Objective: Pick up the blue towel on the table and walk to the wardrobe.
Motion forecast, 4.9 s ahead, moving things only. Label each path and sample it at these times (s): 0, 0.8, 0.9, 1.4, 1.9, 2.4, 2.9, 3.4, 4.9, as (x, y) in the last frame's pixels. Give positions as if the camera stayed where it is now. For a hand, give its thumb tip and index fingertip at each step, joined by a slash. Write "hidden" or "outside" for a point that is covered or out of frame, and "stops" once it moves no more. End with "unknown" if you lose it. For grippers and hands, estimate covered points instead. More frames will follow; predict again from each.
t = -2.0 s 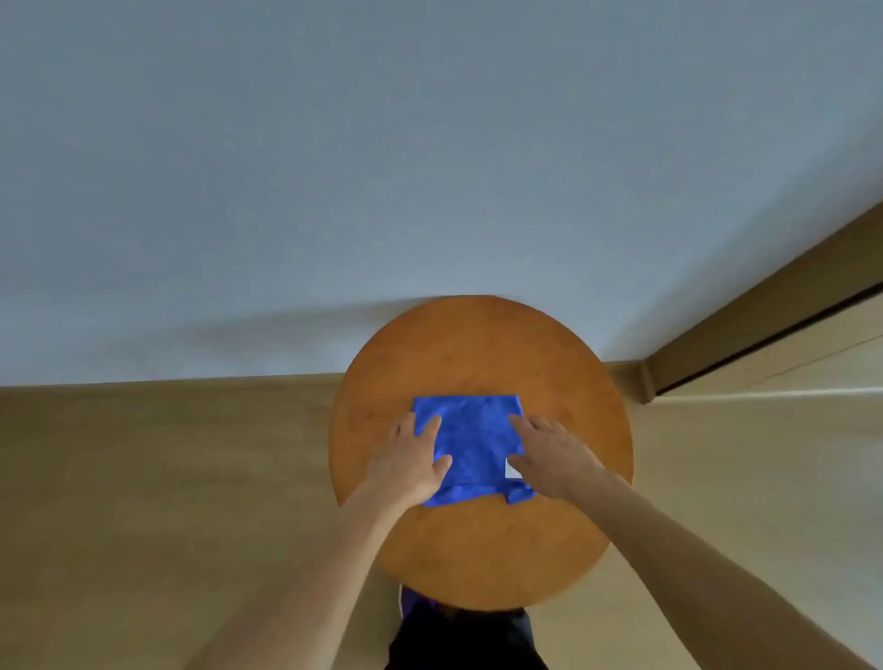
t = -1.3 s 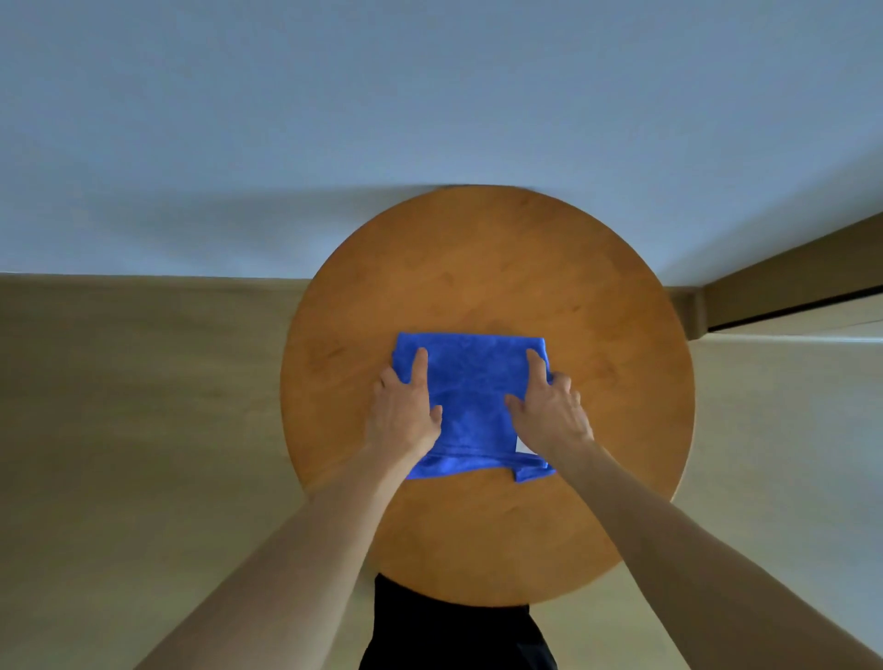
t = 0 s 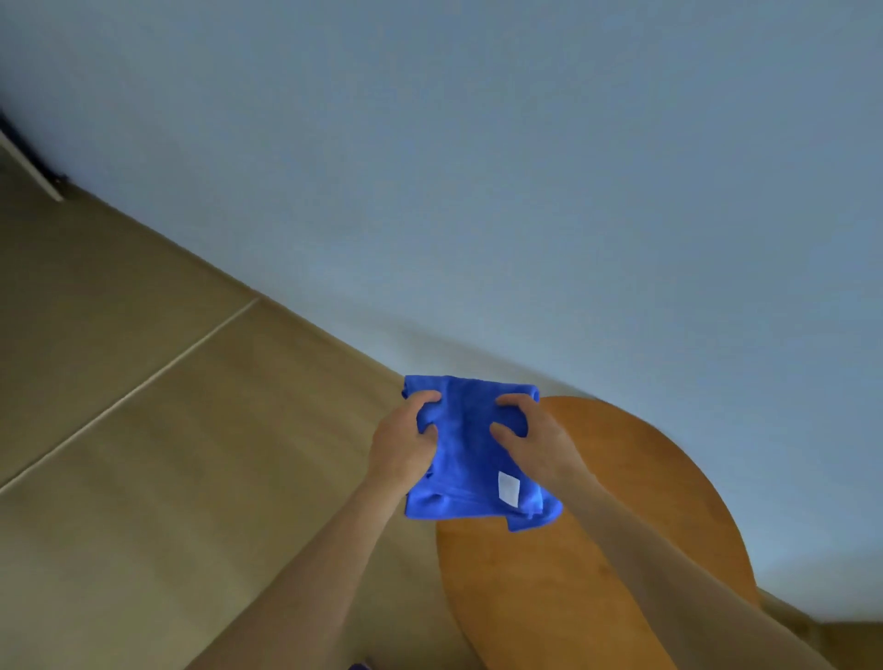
blue towel: (473, 449) (75, 387) (36, 389) outside outside outside outside outside outside
left hand: (426, 424)/(440, 394) outside outside outside outside outside outside outside outside
right hand: (498, 424)/(497, 400) (121, 328)/(96, 302) (83, 324)/(54, 302) outside outside outside outside outside outside

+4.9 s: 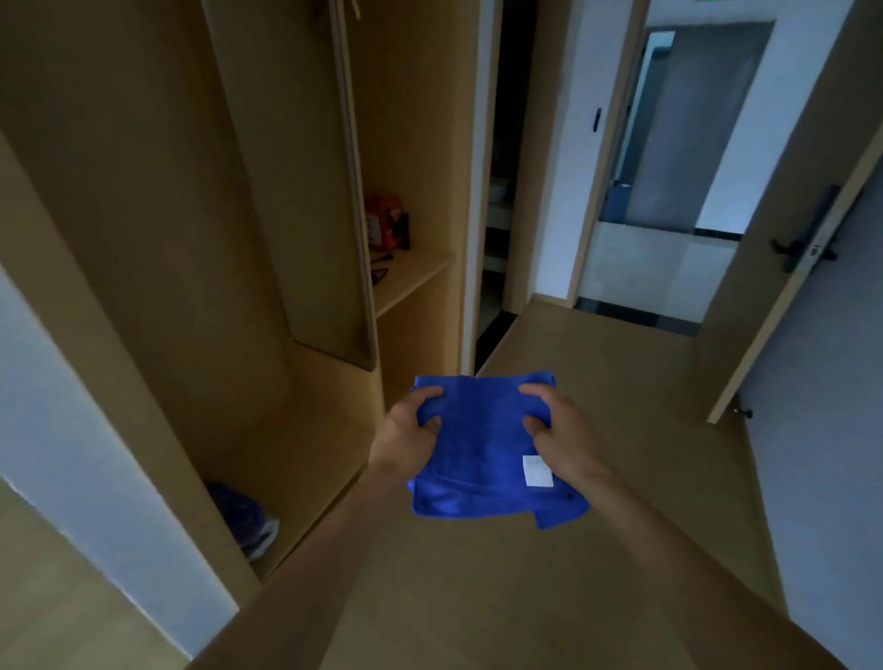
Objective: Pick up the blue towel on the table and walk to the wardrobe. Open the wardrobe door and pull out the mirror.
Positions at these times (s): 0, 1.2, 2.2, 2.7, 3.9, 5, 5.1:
blue towel: (486, 446) (393, 323) (400, 298) (386, 282) (375, 269) (440, 273) (444, 274)
tall framed mirror: (304, 173) (304, 173) (304, 173) (304, 173) (299, 135) (341, 135) (345, 134)
left hand: (432, 414)/(437, 386) (347, 303)/(355, 291) (377, 277)/(345, 276) (355, 256)/(361, 261) (352, 215)/(346, 203) (409, 219)/(410, 220) (415, 219)/(414, 220)
right hand: (531, 416)/(520, 385) (414, 302)/(409, 284) (404, 277)/(396, 257) (398, 263)/(389, 244) (351, 213)/(345, 203) (399, 219)/(400, 216) (404, 219)/(407, 216)

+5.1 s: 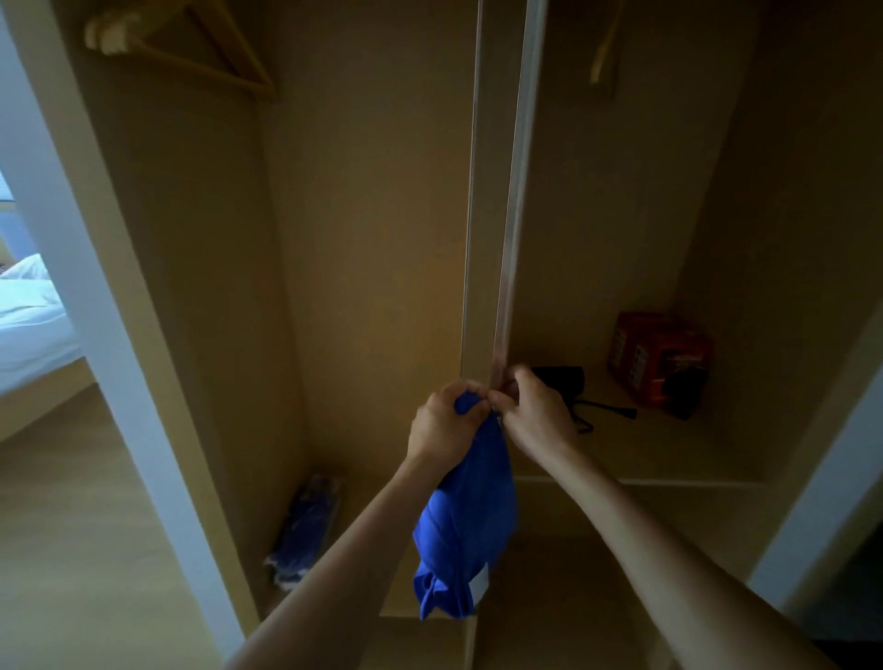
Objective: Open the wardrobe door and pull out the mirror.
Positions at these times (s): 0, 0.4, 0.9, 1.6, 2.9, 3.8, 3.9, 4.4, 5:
blue towel: (466, 514) (461, 544) (461, 564) (524, 550) (586, 505) (519, 479) (498, 483) (417, 472) (409, 454)
tall framed mirror: (494, 242) (499, 252) (500, 255) (507, 257) (502, 256) (490, 271) (490, 277) (496, 281) (494, 270)
left hand: (485, 397)/(491, 396) (488, 418)/(494, 423) (490, 436)/(498, 437) (552, 427)/(563, 426) (610, 402)/(620, 380) (522, 383)/(515, 357) (495, 383)/(488, 358) (412, 375)/(383, 350) (399, 362)/(372, 322)
right hand: (485, 387)/(494, 385) (490, 410)/(500, 405) (488, 419)/(501, 419) (556, 409)/(561, 416) (615, 408)/(616, 354) (591, 400)/(620, 351) (588, 399)/(620, 350) (575, 407)/(618, 357) (577, 389)/(607, 342)

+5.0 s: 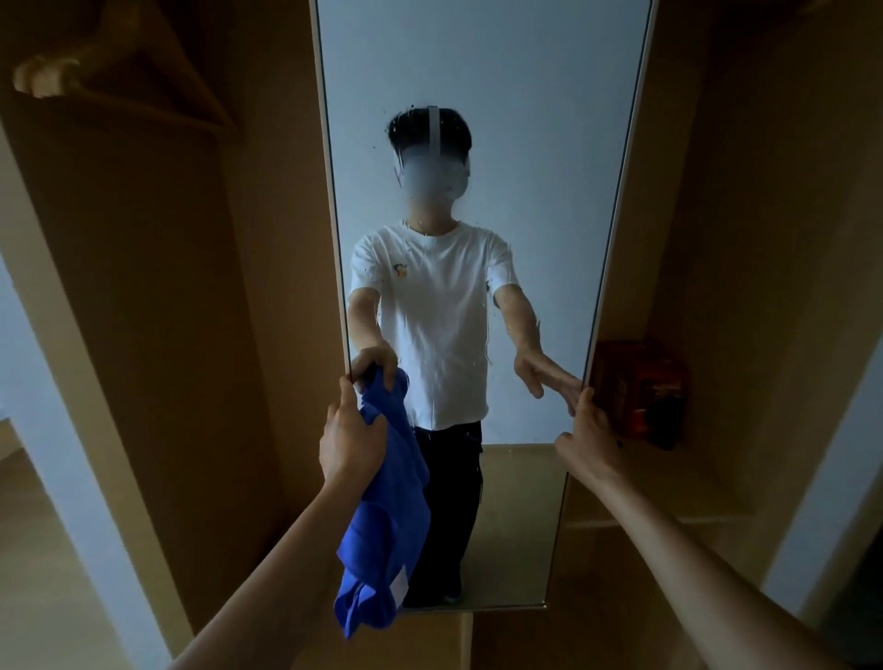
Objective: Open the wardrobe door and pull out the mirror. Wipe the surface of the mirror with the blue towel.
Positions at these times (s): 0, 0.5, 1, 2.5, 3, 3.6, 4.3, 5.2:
blue towel: (385, 518) (387, 488) (383, 497) (505, 494) (508, 478) (530, 456) (547, 464) (482, 304)
left hand: (371, 414)/(341, 371) (375, 400)/(350, 360) (377, 406)/(355, 365) (481, 432)/(466, 406) (474, 404)/(466, 406) (547, 438)/(500, 366) (565, 438)/(518, 370) (498, 304)/(435, 230)
right hand: (561, 433)/(589, 381) (554, 421)/(584, 375) (544, 434)/(578, 382) (505, 435)/(515, 442) (534, 433)/(523, 432) (519, 398)/(510, 376) (521, 410)/(511, 379) (472, 234)/(479, 234)

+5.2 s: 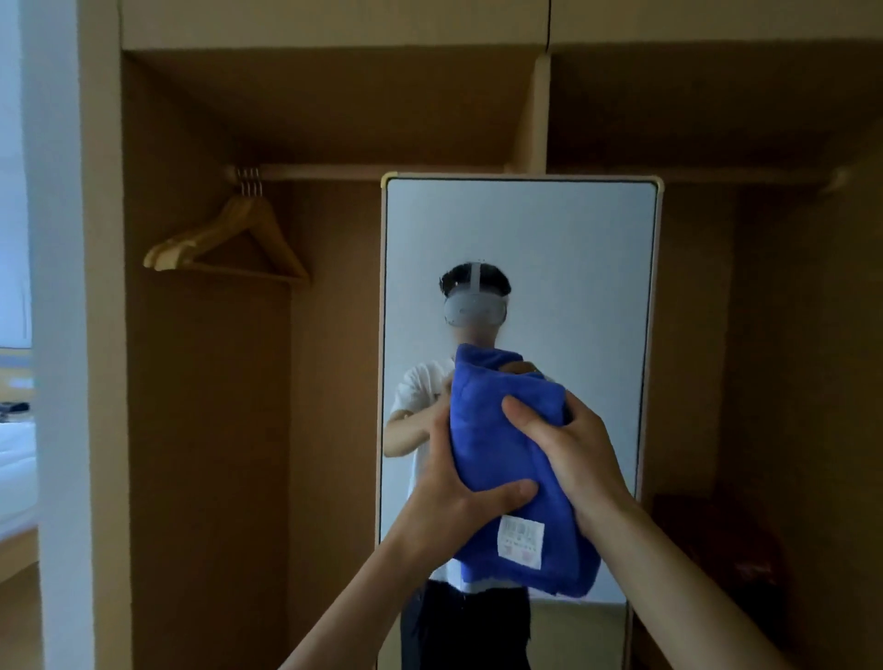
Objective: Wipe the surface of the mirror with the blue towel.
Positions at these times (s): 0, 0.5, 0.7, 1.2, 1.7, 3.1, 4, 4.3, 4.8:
blue towel: (517, 477) (469, 397) (466, 352) (460, 261) (455, 206) (458, 263) (481, 259) (489, 262) (473, 231)
tall framed mirror: (510, 477) (510, 477) (510, 477) (510, 477) (516, 365) (514, 381) (517, 373) (520, 372) (524, 371)
left hand: (535, 483)/(470, 396) (478, 396)/(428, 324) (451, 347)/(421, 289) (404, 263)/(376, 223) (410, 251)/(382, 208) (380, 280)/(381, 248) (382, 271)/(382, 240) (394, 270)/(381, 240) (372, 294)/(388, 262)
right hand: (507, 399)/(515, 397) (450, 366)/(461, 341) (449, 324)/(463, 285) (448, 250)/(449, 230) (440, 214)/(411, 173) (428, 279)/(409, 243) (458, 279)/(437, 249) (464, 270)/(442, 249) (446, 246)/(421, 220)

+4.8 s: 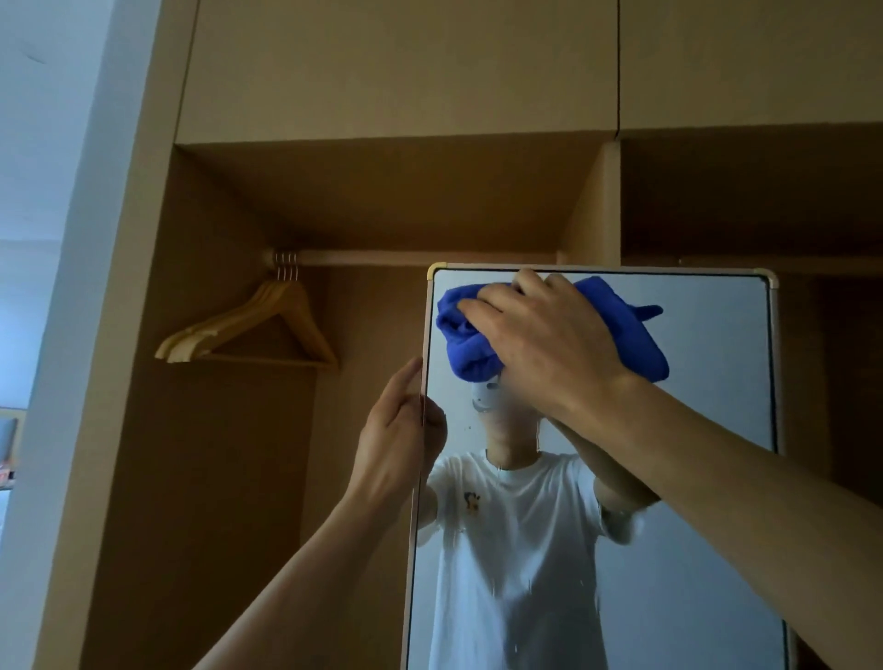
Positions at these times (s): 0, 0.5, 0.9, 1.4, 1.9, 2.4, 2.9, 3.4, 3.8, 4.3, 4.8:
blue towel: (538, 329) (535, 371) (522, 380) (592, 332) (626, 423) (689, 320) (694, 399) (703, 332) (714, 407) (764, 335) (774, 428)
tall framed mirror: (599, 504) (595, 510) (595, 510) (602, 511) (607, 514) (614, 519) (618, 521) (620, 519) (623, 523) (621, 518) (617, 528)
left hand: (409, 401)/(429, 362) (422, 389)/(438, 362) (408, 389)/(440, 375) (426, 376)/(447, 377) (456, 380)/(427, 362) (473, 390)/(419, 362) (480, 393)/(419, 364) stops
right hand: (503, 347)/(473, 314) (496, 380)/(467, 349) (478, 401)/(454, 383) (562, 333)/(531, 293) (585, 443)/(554, 414) (657, 320)/(623, 275) (641, 415)/(609, 384) (669, 329)/(639, 285) (680, 433)/(649, 395) (738, 333)/(703, 284) (748, 438)/(712, 379)

